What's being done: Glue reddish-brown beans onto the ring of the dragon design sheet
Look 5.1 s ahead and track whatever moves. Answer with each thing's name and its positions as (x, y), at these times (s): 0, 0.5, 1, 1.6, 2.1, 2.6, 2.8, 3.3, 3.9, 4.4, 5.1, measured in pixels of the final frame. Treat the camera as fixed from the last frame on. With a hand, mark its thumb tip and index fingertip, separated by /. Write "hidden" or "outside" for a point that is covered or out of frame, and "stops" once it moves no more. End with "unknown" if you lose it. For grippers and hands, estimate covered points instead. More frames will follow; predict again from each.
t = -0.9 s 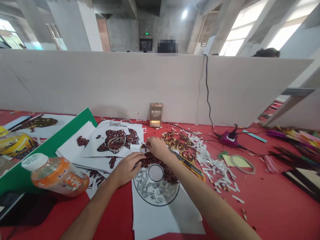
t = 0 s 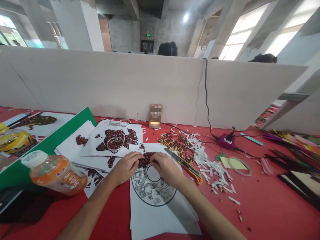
reddish-brown bean: hidden hidden hidden hidden hidden hidden hidden hidden (145, 148) (146, 148) (137, 168)
left hand: (138, 160)/(146, 158) (138, 161)/(146, 158) (138, 161)/(146, 158) (133, 153)/(139, 152) (133, 154)/(140, 152) (132, 156)/(140, 153) (132, 157)/(140, 153) (133, 157)/(140, 153) (145, 144)/(147, 147) (144, 146)/(147, 147) (138, 169)/(138, 171)
right hand: (152, 161)/(150, 164) (151, 162)/(148, 163) (149, 166)/(148, 168) (141, 165)/(139, 168) (143, 167)/(135, 165) (141, 174)/(132, 169) (143, 175)/(132, 169) (148, 172)/(135, 165) (156, 167)/(152, 155) stops

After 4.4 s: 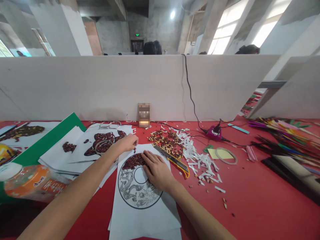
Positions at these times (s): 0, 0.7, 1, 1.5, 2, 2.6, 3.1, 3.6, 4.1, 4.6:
reddish-brown bean: (135, 147) (125, 169) (124, 170) (125, 168) (124, 167) hidden hidden hidden hidden hidden
reddish-brown bean: hidden hidden hidden hidden hidden (134, 148) (131, 144) (128, 167) stops
left hand: (133, 146)/(136, 146) (125, 169)/(126, 171) (125, 170)/(124, 172) (125, 168)/(123, 167) (127, 168)/(122, 166) (133, 148)/(135, 150) (129, 144)/(133, 146) (127, 167)/(129, 170) (128, 167)/(126, 169) (128, 166)/(125, 168)

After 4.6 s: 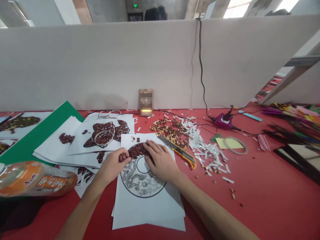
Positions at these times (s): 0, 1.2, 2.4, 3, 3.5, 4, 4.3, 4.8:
left hand: (131, 157)/(128, 159) (135, 138)/(138, 141) (130, 158)/(133, 160) (132, 157)/(131, 158) (133, 156)/(131, 150) (132, 156)/(131, 151) (130, 142)/(136, 141) (137, 139)/(139, 141)

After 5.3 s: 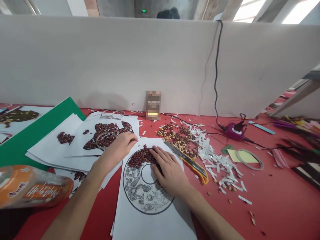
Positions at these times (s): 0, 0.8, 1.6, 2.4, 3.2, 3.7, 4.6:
reddish-brown bean: (138, 141) (128, 165) (128, 164) hidden hidden hidden hidden
reddish-brown bean: (145, 146) (145, 146) (145, 146) (145, 146) (146, 146) (129, 167) (128, 166)
left hand: (136, 141)/(139, 144) (126, 163)/(126, 168) (128, 162)/(126, 168) (140, 146)/(139, 145) (141, 144)/(144, 146) (126, 168)/(128, 171) (130, 167)/(125, 167)

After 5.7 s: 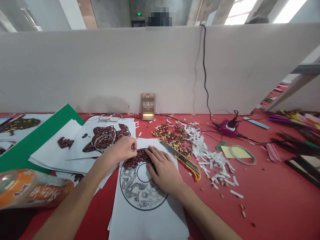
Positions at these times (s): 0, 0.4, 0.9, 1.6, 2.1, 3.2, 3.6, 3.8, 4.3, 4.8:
left hand: (133, 150)/(135, 152) (128, 166)/(129, 170) (128, 168)/(129, 171) (128, 166)/(128, 170) (130, 166)/(126, 165) (134, 143)/(139, 151) (124, 138)/(130, 138) (123, 140)/(129, 138) (134, 137)/(137, 139) (132, 137)/(135, 139)

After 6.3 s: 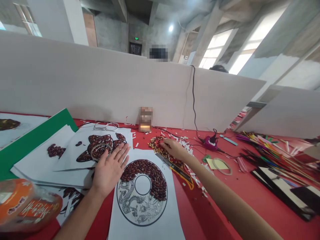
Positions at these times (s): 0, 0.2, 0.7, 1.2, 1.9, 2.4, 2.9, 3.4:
left hand: (110, 149)/(122, 143) (110, 148)/(123, 143) (116, 149)/(126, 148) (129, 168)/(137, 160) (132, 168)/(138, 159) (134, 166)/(141, 158) (131, 167)/(138, 156) (129, 167)/(134, 154)
right hand: (161, 143)/(163, 148) (166, 148)/(163, 148) (169, 151)/(165, 151) (170, 150)/(165, 150) (156, 170)/(153, 169) stops

